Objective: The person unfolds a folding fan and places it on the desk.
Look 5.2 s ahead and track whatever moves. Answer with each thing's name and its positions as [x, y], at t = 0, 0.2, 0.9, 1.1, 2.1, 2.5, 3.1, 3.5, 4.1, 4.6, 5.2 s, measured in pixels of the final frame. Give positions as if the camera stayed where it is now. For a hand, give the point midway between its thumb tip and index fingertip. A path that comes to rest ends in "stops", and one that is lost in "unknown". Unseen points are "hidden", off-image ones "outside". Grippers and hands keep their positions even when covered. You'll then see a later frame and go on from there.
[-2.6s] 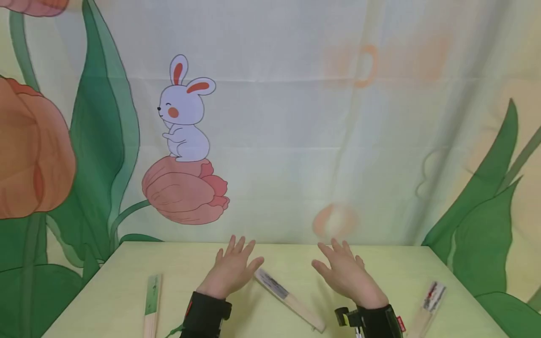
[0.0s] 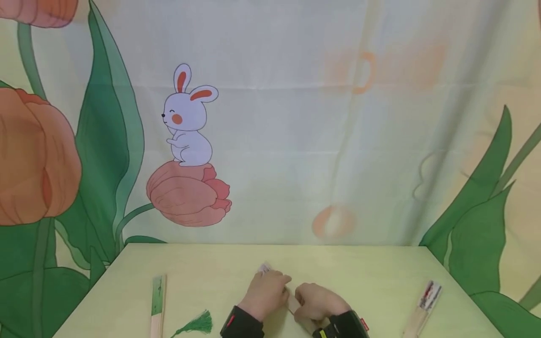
folding fan with pink flowers and butterflies: [287, 297] [293, 281] [298, 259] [298, 260] [299, 247] [290, 242] [297, 237] [298, 231] [297, 229] [299, 227] [300, 224]
left hand: [286, 280] [285, 264] [294, 262] [293, 263] [292, 256] [283, 253] [290, 251] [283, 249] [278, 247] stops
right hand: [298, 306] [299, 293] [298, 277] [291, 270] [295, 258] [290, 253] [302, 248] [310, 246] [312, 245] [316, 244] [321, 241]

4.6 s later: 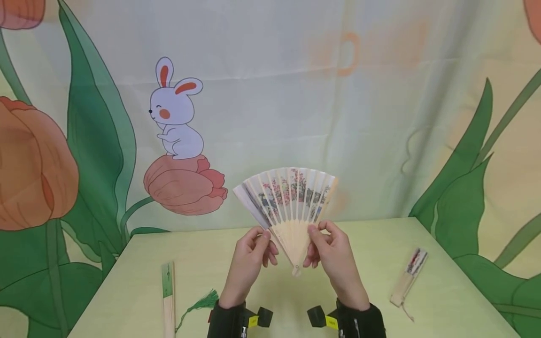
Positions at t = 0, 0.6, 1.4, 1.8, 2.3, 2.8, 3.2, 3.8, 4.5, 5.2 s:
folding fan with pink flowers and butterflies: [290, 214] [291, 211] [291, 206] [293, 204] [294, 201] [296, 198] [302, 193] [311, 187] [326, 189] [350, 211]
left hand: [272, 232] [271, 233] [266, 233] [265, 232] [265, 232] [266, 232] [269, 233] [278, 233] [289, 233] [289, 246]
right hand: [308, 228] [312, 226] [315, 225] [317, 224] [321, 221] [326, 219] [333, 218] [345, 212] [362, 211] [381, 232]

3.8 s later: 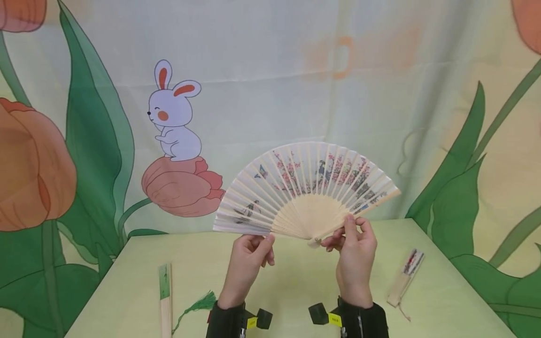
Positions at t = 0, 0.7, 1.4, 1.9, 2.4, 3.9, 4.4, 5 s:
folding fan with pink flowers and butterflies: [309, 190] [326, 191] [353, 214] [348, 242] [344, 251] [343, 253] [333, 258] [333, 258]
folding fan with red plum blossoms: [406, 277] [406, 277] [406, 277] [406, 277] [406, 277] [406, 277] [412, 278] [417, 278]
left hand: [274, 236] [286, 236] [286, 249] [288, 261] [284, 270] [301, 269] [365, 286] [393, 296]
right hand: [342, 215] [359, 214] [378, 236] [373, 252] [368, 256] [387, 257] [407, 266] [402, 271]

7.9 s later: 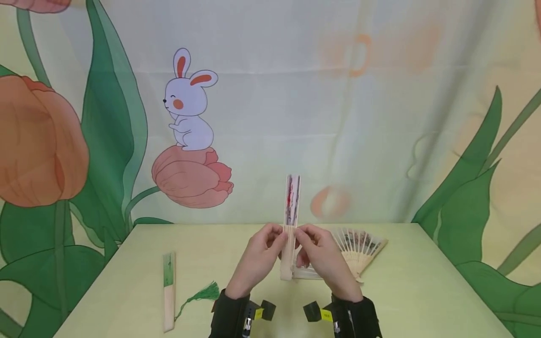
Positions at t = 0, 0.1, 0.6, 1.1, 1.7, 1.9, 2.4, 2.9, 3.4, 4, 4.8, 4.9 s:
folding fan with red plum blossoms: [290, 226] [289, 227] [288, 228] [290, 227] [290, 222] [290, 220] [291, 217] [290, 214] [290, 209] [292, 206] [294, 202] [295, 200]
left hand: [287, 232] [286, 234] [285, 235] [286, 234] [283, 231] [283, 231] [280, 232] [278, 231] stops
right hand: [291, 231] [290, 232] [288, 233] [287, 234] [295, 232] [295, 230] [299, 228] [304, 226] [309, 223] [314, 221] [322, 218] [324, 217]

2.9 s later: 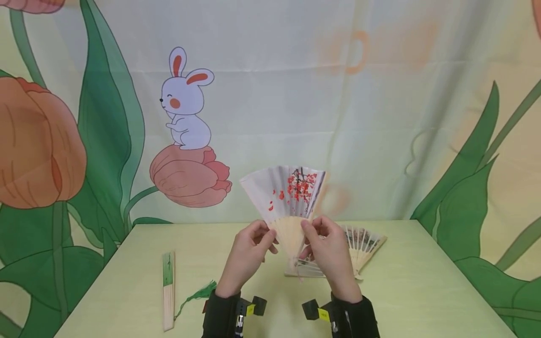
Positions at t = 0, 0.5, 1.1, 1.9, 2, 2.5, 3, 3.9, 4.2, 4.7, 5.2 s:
folding fan with red plum blossoms: [288, 212] [288, 207] [290, 204] [291, 200] [292, 199] [296, 195] [300, 190] [302, 185] [304, 183] [306, 179] [308, 188]
left hand: [276, 230] [274, 228] [271, 229] [272, 229] [272, 230] [269, 229] [267, 224] [264, 223] [266, 223] stops
right hand: [302, 225] [307, 221] [312, 219] [320, 216] [322, 215] [327, 213] [335, 209] [339, 210] [343, 208] [345, 209] [350, 211]

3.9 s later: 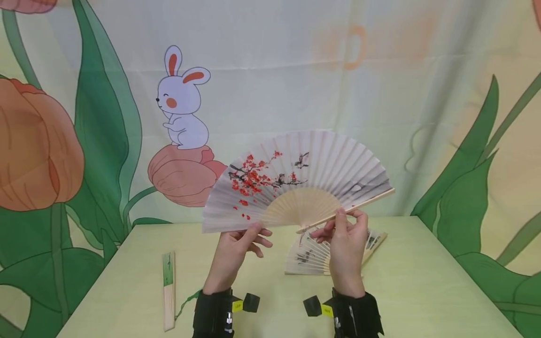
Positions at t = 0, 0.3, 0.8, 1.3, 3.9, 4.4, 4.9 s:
folding fan with red plum blossoms: [300, 183] [302, 181] [304, 177] [307, 186] [417, 301] stops
right hand: [338, 207] [342, 206] [344, 207] [349, 209] [448, 287] unknown

